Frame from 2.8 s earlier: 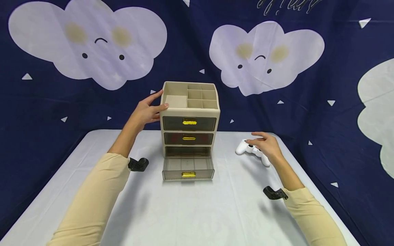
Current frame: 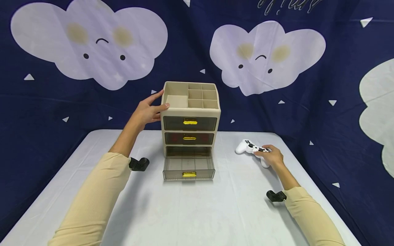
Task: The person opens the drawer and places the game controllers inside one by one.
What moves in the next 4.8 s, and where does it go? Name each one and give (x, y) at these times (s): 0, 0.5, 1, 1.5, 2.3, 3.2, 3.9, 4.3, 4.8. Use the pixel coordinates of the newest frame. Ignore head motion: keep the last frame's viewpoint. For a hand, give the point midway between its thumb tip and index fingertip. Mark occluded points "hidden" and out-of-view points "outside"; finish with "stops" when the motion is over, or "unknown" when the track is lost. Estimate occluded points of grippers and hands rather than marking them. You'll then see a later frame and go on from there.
white game controller: (255, 149) (255, 149) (252, 147) (245, 144) (232, 146) (211, 148) (200, 150) (196, 151) (193, 152)
right hand: (260, 150) (260, 150) (257, 147) (250, 145) (236, 147) (215, 148) (204, 150) (201, 150) (198, 152)

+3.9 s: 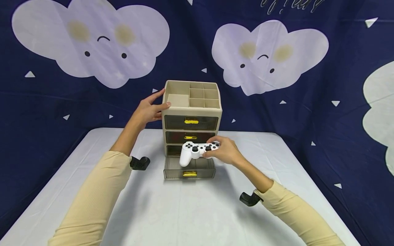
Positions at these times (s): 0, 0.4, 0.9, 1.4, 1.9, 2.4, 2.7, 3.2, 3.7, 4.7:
white game controller: (201, 150) (197, 150) (194, 152) (193, 153) (190, 156) (190, 157) (190, 157) (189, 159) stops
right hand: (205, 149) (202, 149) (199, 151) (197, 153) (194, 156) (193, 157) (193, 157) (193, 159) (193, 161) (194, 156)

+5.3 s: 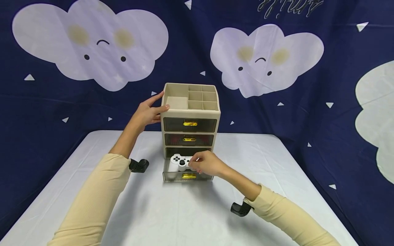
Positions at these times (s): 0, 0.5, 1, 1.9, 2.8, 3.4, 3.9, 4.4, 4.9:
white game controller: (187, 163) (187, 163) (187, 163) (187, 159) (188, 152) hidden hidden hidden hidden
translucent drawer with gold handle: (188, 174) (188, 174) (188, 174) (188, 170) (188, 161) (188, 156) (188, 153) stops
right hand: (190, 167) (193, 183) (192, 183) (191, 177) (191, 165) (191, 160) (191, 157) stops

